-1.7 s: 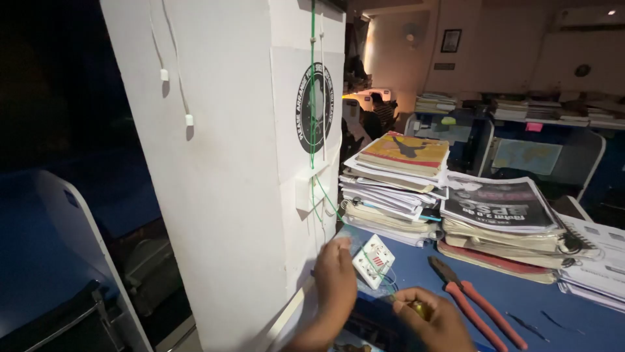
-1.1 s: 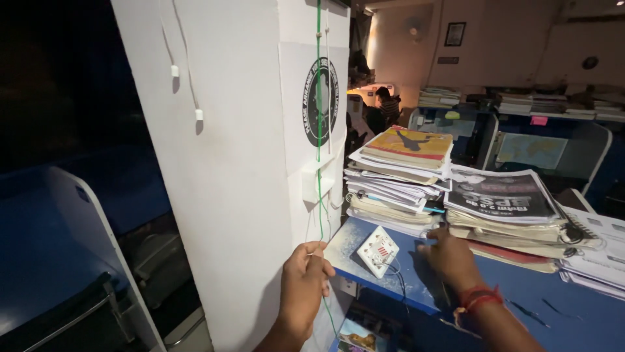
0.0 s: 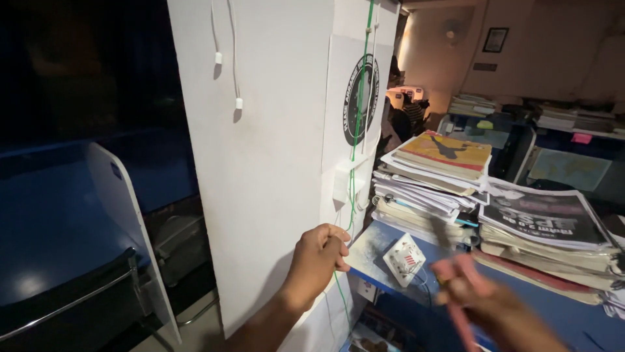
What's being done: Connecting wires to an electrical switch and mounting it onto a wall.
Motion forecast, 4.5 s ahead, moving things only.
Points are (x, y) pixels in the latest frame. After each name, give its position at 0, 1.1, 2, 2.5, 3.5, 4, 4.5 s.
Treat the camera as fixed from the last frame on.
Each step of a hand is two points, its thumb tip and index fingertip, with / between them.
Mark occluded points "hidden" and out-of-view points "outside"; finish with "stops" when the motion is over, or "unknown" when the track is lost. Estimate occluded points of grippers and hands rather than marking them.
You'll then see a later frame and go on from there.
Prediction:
red-handled pliers: (453, 277) (374, 259) (369, 256) (391, 282) (518, 307) (528, 310) (528, 310)
green wire: (344, 240) (343, 237) (342, 236) (355, 226) (371, 232) (390, 229) (397, 223)
left hand: (336, 241)/(348, 241) (360, 251)/(338, 250) (363, 242)/(325, 245) (346, 229)/(349, 234) (375, 241)/(383, 235) (395, 240)/(396, 235) (399, 232)/(407, 214)
right hand: (454, 277)/(444, 271) (381, 282)/(380, 276) (374, 271)/(362, 276) (402, 286)/(383, 290) (519, 320)/(536, 315) (425, 246)/(419, 248) (408, 228)/(404, 237)

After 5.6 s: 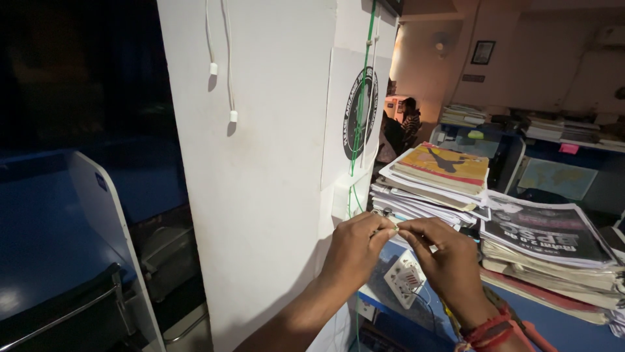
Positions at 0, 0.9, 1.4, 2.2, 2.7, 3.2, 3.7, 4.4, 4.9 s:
green wire: (394, 228) (392, 231) (392, 227) (394, 224) (390, 221) (388, 221) (378, 220) (380, 210) (397, 201)
left hand: (394, 231)/(390, 230) (392, 234)/(389, 229) (389, 230)/(389, 227) (391, 224)/(389, 220) (384, 222)/(386, 218) (385, 226)/(386, 220) (378, 209)/(377, 206) (370, 212)/(368, 202) (387, 253)/(382, 255)
right hand: (402, 236)/(402, 224) (399, 237)/(405, 230) (407, 236)/(400, 224) (403, 224)/(405, 238) (413, 232)/(399, 217) (410, 235)/(394, 219) (380, 228)/(373, 203) (384, 208)/(379, 205) (398, 200)/(392, 201)

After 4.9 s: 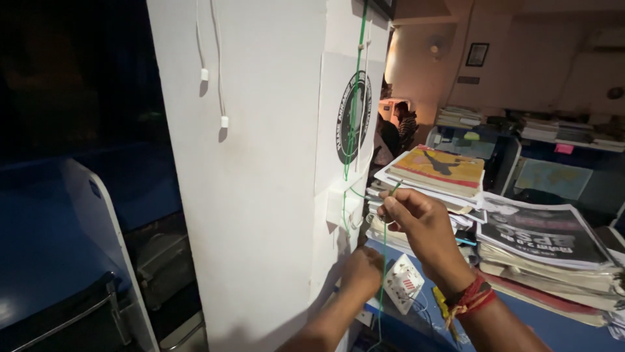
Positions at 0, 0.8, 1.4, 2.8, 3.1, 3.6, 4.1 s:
white switch and socket plate: (402, 284) (394, 285) (323, 288) (293, 202) (315, 209) (360, 217) (370, 219)
green wire: (387, 202) (388, 200) (398, 200) (346, 187) (348, 192) (365, 204) (364, 207)
left hand: (380, 255)/(375, 257) (383, 265)/(383, 265) (313, 276)/(316, 264) (294, 195)/(284, 174) (310, 208)/(300, 186) (337, 212)/(329, 196) (339, 213)/(327, 195)
right hand: (388, 202)/(382, 203) (391, 202)/(381, 201) (410, 189)/(399, 188) (347, 194)/(344, 187) (352, 194)/(348, 196) (364, 205)/(370, 211) (365, 206)/(376, 210)

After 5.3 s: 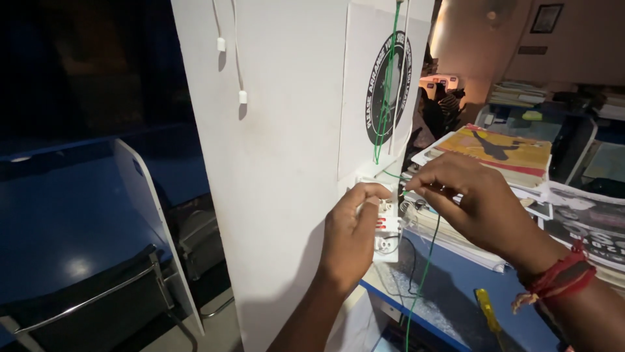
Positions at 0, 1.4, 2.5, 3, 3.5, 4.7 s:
white switch and socket plate: (384, 222) (388, 226) (390, 231) (390, 234) (390, 236) (393, 239)
green wire: (410, 192) (403, 199) (400, 211) (398, 212) (397, 215) (400, 218)
right hand: (421, 195)/(414, 182) (416, 210)/(410, 196) (413, 216)/(407, 204) (411, 219)/(406, 209) (426, 225)/(403, 214) (430, 229)/(405, 217)

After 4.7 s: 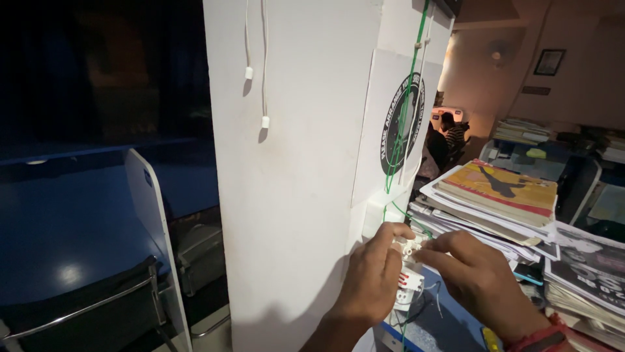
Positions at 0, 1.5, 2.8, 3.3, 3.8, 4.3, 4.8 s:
yellow screwdriver: (492, 340) (492, 340) (492, 340) (492, 340) (528, 287) (460, 269) (450, 271)
green wire: (414, 253) (419, 255) (420, 255) (428, 257) (426, 253) (423, 250) (421, 252)
left hand: (393, 246)/(406, 236) (391, 251)/(407, 247) (401, 258)/(420, 250) (405, 260)/(427, 242) (409, 258)/(424, 243) (405, 257)/(420, 240) (404, 255)/(419, 239)
right hand: (444, 267)/(420, 253) (436, 264)/(438, 253) (431, 264)/(439, 231) (479, 321)/(496, 299) (519, 285)/(521, 278) (500, 276)/(509, 257) (491, 282)/(495, 266)

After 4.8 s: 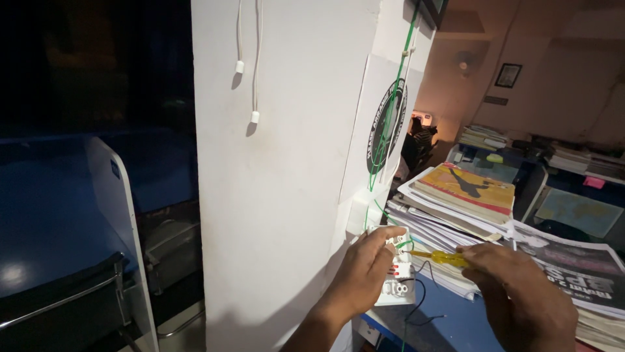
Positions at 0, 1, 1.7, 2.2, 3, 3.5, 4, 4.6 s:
yellow screwdriver: (442, 257) (421, 258) (436, 268) (421, 260) (417, 266) stops
left hand: (389, 246)/(402, 231) (390, 251)/(403, 233) (392, 256)/(405, 233) stops
right hand: (467, 271)/(472, 256) (446, 286)/(443, 267) (431, 285)/(441, 253) (442, 278)/(425, 251) (427, 276)/(438, 276) (444, 291)/(426, 268) (434, 284)/(423, 264) (424, 284)/(417, 269)

